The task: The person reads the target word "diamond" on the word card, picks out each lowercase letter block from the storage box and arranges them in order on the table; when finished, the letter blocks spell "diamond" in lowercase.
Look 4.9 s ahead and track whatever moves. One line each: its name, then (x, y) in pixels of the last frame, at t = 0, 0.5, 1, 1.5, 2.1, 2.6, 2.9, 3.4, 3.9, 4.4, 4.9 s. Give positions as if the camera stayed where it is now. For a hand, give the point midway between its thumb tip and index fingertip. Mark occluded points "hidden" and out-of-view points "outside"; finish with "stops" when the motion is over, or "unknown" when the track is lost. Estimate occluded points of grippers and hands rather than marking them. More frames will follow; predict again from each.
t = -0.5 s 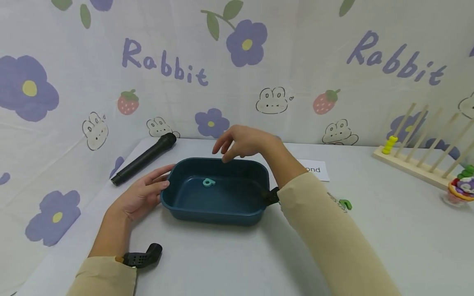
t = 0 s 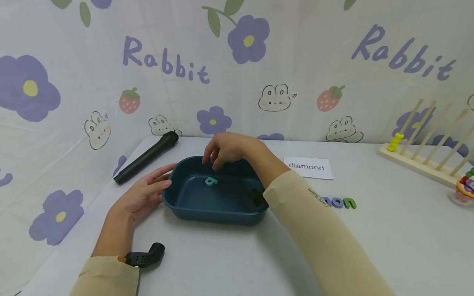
teal lowercase letter d block: (210, 181) (210, 181) (210, 183) (212, 186) (212, 189) (210, 182) (210, 173) (224, 165) (234, 162) (247, 160) (263, 154)
right hand: (216, 165) (212, 176) (216, 181) (218, 186) (220, 186) (217, 179) (217, 172) (231, 164) (239, 162) (250, 162) (264, 156)

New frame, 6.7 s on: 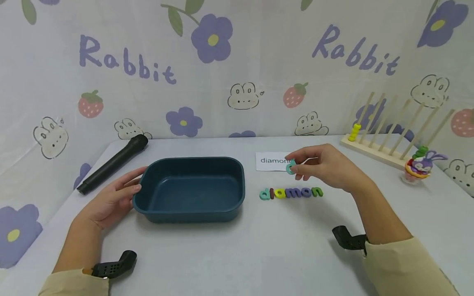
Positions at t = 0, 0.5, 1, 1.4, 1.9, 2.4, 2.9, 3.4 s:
teal lowercase letter d block: (291, 167) (298, 162) (310, 171) (319, 170) (324, 176) (327, 181) (327, 185) (328, 189)
right hand: (288, 164) (295, 164) (307, 171) (314, 170) (319, 174) (323, 179) (322, 184) (321, 187)

